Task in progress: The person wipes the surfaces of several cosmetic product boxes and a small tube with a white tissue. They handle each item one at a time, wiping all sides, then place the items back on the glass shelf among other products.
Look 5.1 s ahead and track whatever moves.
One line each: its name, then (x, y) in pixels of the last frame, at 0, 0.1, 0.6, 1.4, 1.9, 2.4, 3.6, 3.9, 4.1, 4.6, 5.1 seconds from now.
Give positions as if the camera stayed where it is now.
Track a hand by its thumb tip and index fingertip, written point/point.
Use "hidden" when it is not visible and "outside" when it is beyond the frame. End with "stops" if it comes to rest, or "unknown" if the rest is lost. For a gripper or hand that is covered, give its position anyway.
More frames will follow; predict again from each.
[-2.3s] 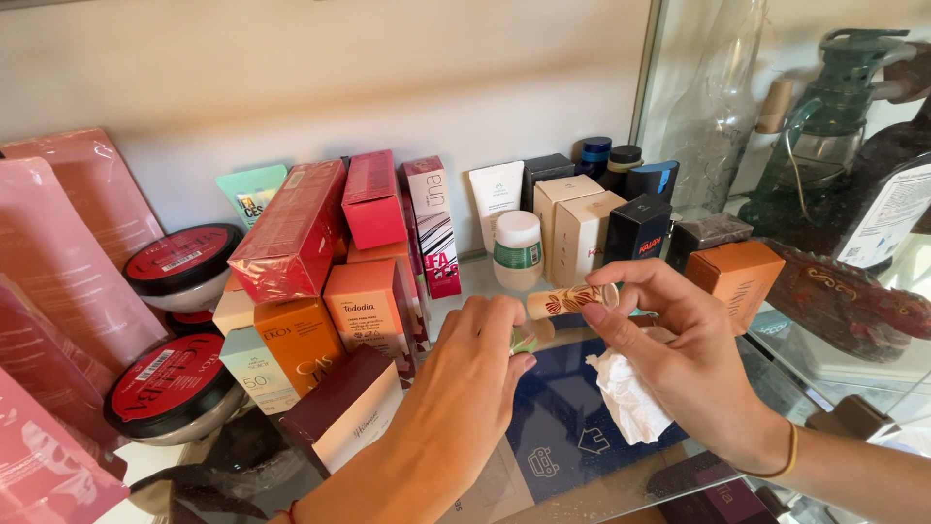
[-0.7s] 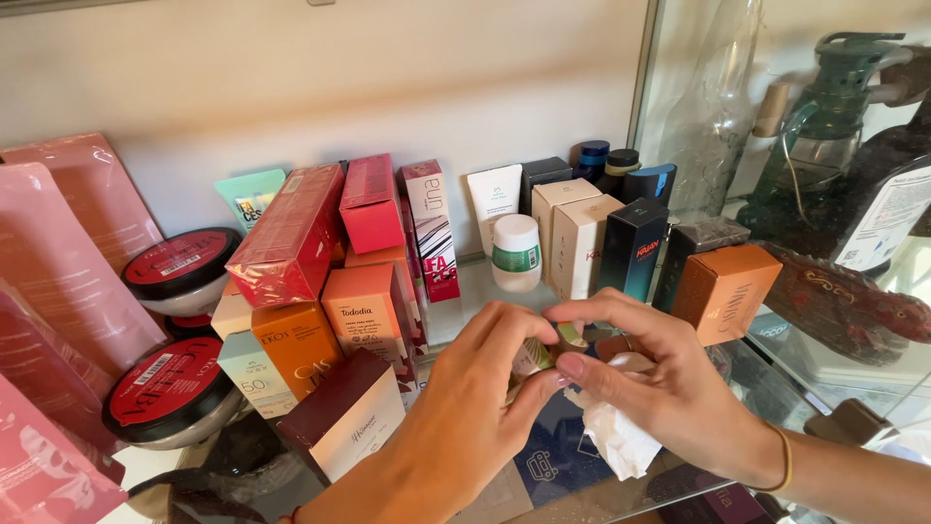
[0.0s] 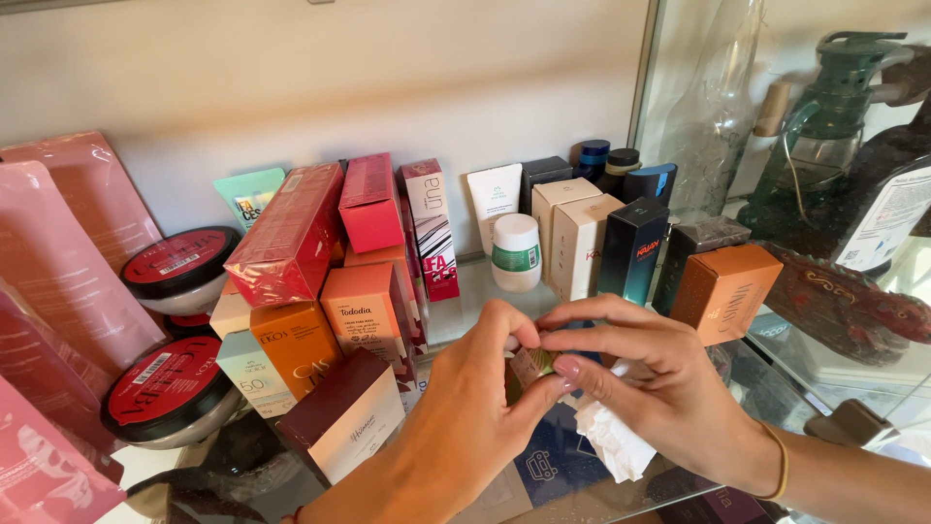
white tissue: (614, 440) (613, 440) (607, 441) (601, 339) (516, 375) (538, 334) (544, 337) (558, 302) (553, 306) (550, 316) (558, 308)
small green patterned box: (528, 370) (526, 370) (521, 364) (513, 361) (520, 331) (548, 392) (509, 296) (541, 343) (522, 341) (520, 355) (527, 365)
left hand: (563, 380)/(526, 352) (561, 379)/(525, 351) (548, 367)/(527, 323) (523, 319)/(533, 286) (502, 303)/(537, 311) (522, 314)/(547, 306) (507, 316)/(489, 257) (533, 339)/(538, 281) (550, 357)/(545, 286) (513, 327)/(540, 289) (525, 342)/(544, 286)
right hand: (565, 365)/(536, 341) (567, 365)/(532, 337) (565, 373)/(530, 345) (625, 339)/(602, 316) (550, 428)/(497, 402) (574, 376)/(524, 327) (591, 378)/(533, 335) (596, 353)/(547, 301) (592, 367)/(543, 314) (599, 369)/(551, 322) (612, 345)/(564, 297)

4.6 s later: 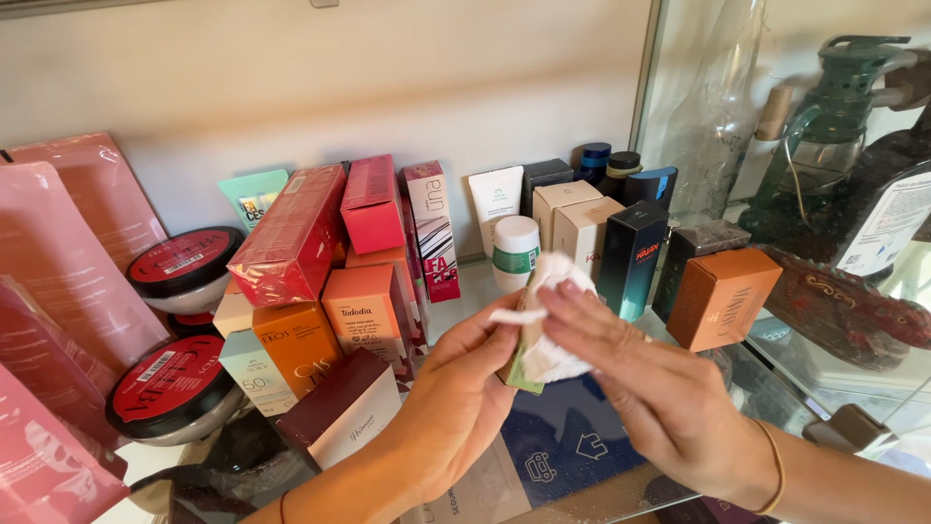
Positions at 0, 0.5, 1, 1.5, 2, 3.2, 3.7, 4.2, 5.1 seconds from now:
white tissue: (553, 320) (561, 312) (580, 324) (562, 356) (565, 414) (636, 385) hidden hidden (513, 302)
small green patterned box: (522, 358) (529, 369) (517, 327) (519, 309) (551, 352) (538, 355) (539, 270) (543, 273) (540, 256)
left hand: (516, 331)/(543, 293) (528, 346)/(547, 289) (498, 310)/(521, 279) (541, 336)/(534, 288) (586, 393)/(563, 336) (515, 361)/(556, 321) (548, 382)/(511, 317) (548, 383)/(517, 322) (495, 316)/(493, 300)
right hand: (601, 374)/(554, 326) (615, 349)/(567, 301) (618, 333)/(586, 281) (594, 376)/(562, 319) (575, 361)/(529, 322) (566, 329)/(541, 331) (534, 260)/(522, 244) (589, 260)/(555, 257) (527, 299)/(513, 285)

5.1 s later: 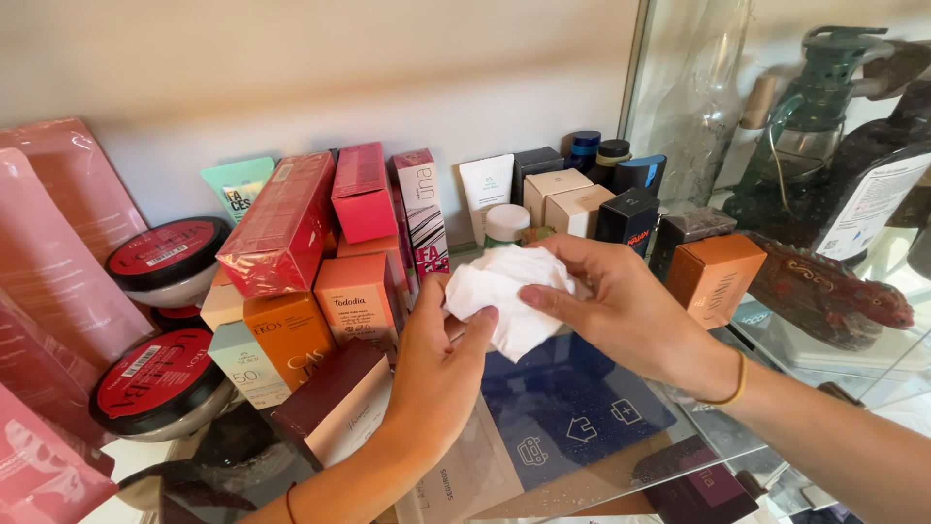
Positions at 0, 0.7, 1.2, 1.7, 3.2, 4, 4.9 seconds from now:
white tissue: (508, 294) (512, 310) (503, 318) (532, 323) (530, 344) hidden (602, 347)
pink and white striped Faces box: (428, 245) (428, 245) (428, 245) (428, 245) (428, 245) (430, 245) (548, 344)
left hand: (490, 308)/(488, 292) (468, 316)/(454, 298) (494, 329)/(491, 291) (480, 352)/(519, 322) (531, 331)/(478, 356) (554, 369)/(530, 377) (533, 369)/(532, 314)
right hand: (522, 291)/(508, 277) (499, 394)/(484, 343) (518, 360)/(519, 314) (551, 315)/(523, 300) (514, 371)/(506, 291) (426, 229)/(422, 207) (569, 363)/(559, 336)

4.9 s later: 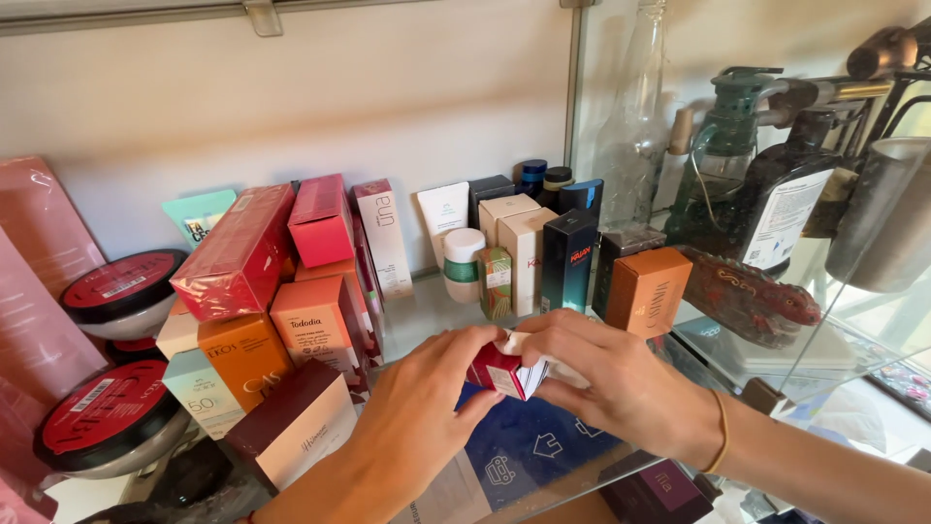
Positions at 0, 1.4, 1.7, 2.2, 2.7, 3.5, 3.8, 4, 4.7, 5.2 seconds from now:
white tissue: (560, 370) (558, 394) (564, 398) (592, 350) (520, 328) (489, 284) (486, 282) (484, 273) (491, 253) (472, 282)
pink and white striped Faces box: (508, 370) (501, 357) (503, 365) (483, 358) (469, 391) stops
small black Faces tube: hidden hidden hidden (571, 317) (475, 310) (466, 302) (464, 295) (463, 297) (463, 310) (460, 270)
left hand: (500, 396)/(496, 341) (476, 390)/(513, 363) (483, 385)/(528, 354) (445, 383)/(473, 333) (495, 332)/(497, 308) (451, 311)/(464, 256) (436, 297)/(464, 264) (461, 307)/(483, 260) (447, 301)/(483, 291) (447, 301)/(467, 268)
right hand: (530, 388)/(519, 361) (525, 376)/(507, 356) (534, 370)/(515, 359) (615, 278)/(599, 288) (483, 301)/(480, 251) (485, 348)/(469, 331) (485, 357)/(458, 327) (499, 312)/(485, 259) (515, 306)/(475, 280) (499, 362)/(451, 336)

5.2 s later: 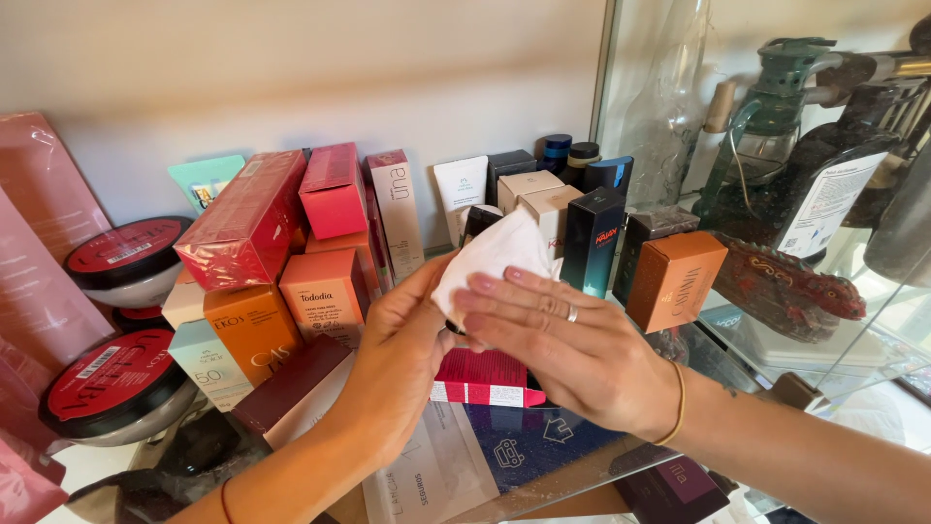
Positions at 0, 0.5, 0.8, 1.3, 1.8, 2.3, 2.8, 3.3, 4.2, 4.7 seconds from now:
white tissue: (495, 268) (498, 274) (495, 277) (512, 325) (525, 287) (547, 278) (598, 255) (694, 301) (665, 346) (648, 350)
pink and white striped Faces box: (487, 380) (487, 380) (487, 380) (487, 380) (487, 380) (487, 380) (487, 380) (507, 388) (511, 364) (511, 366)
small black Faces tube: (477, 255) (460, 245) (445, 244) (466, 251) (468, 263) (494, 303) (497, 286) (599, 295) (581, 351) (573, 342)
left hand: (463, 287)/(485, 252) (453, 275)/(473, 246) (443, 271)/(456, 251) (470, 283)/(472, 251) (464, 286)/(462, 252) (498, 316)/(502, 280) (491, 305)/(495, 267) (550, 440)/(517, 376) (541, 396)/(545, 333) (537, 396)/(540, 327)
right hand: (521, 353)/(469, 324) (518, 348)/(481, 322) (512, 347)/(481, 316) (528, 307)/(505, 264) (551, 280)/(556, 254) (549, 291)/(526, 280) (589, 237)/(573, 220) (633, 297)/(635, 282) (615, 343)/(600, 329) (595, 339)/(605, 330)

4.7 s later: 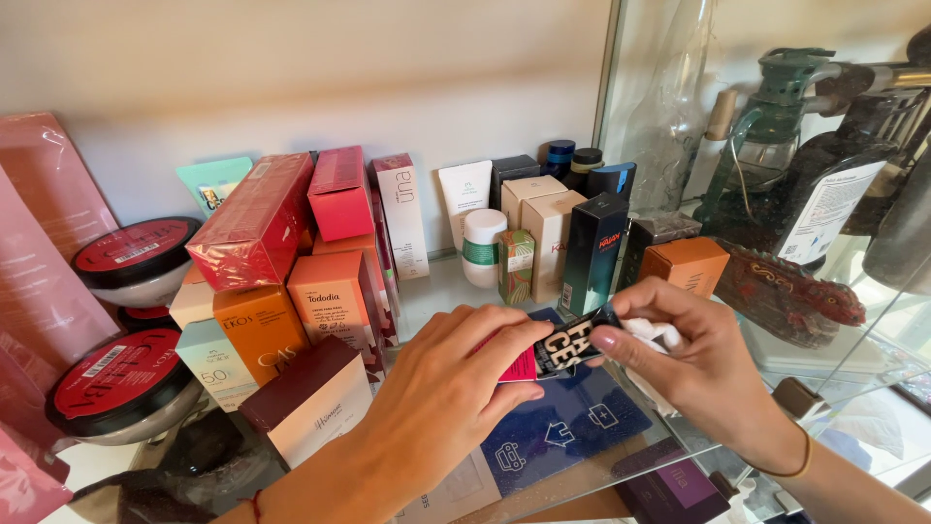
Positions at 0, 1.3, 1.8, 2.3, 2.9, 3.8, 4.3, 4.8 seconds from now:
white tissue: (650, 349) (626, 376) (652, 380) (620, 407) (617, 412) (570, 227) (484, 359) (519, 287)
pink and white striped Faces box: (516, 364) (530, 397) (514, 376) (520, 392) (508, 379) (494, 317) (469, 285) (477, 316)
left hand: (540, 395)/(544, 326) (555, 430)/(581, 361) (560, 408)/(539, 358) (566, 418)/(548, 387) (569, 422)/(530, 318) (489, 289)/(512, 300) (404, 258)/(466, 265) (425, 258)/(504, 292)
right hand: (598, 338)/(609, 330) (565, 399)/(578, 396) (588, 397)/(596, 347) (583, 413)/(563, 367) (582, 414)/(547, 362) (532, 226)/(552, 180) (481, 399)/(447, 381) (565, 297)/(494, 270)

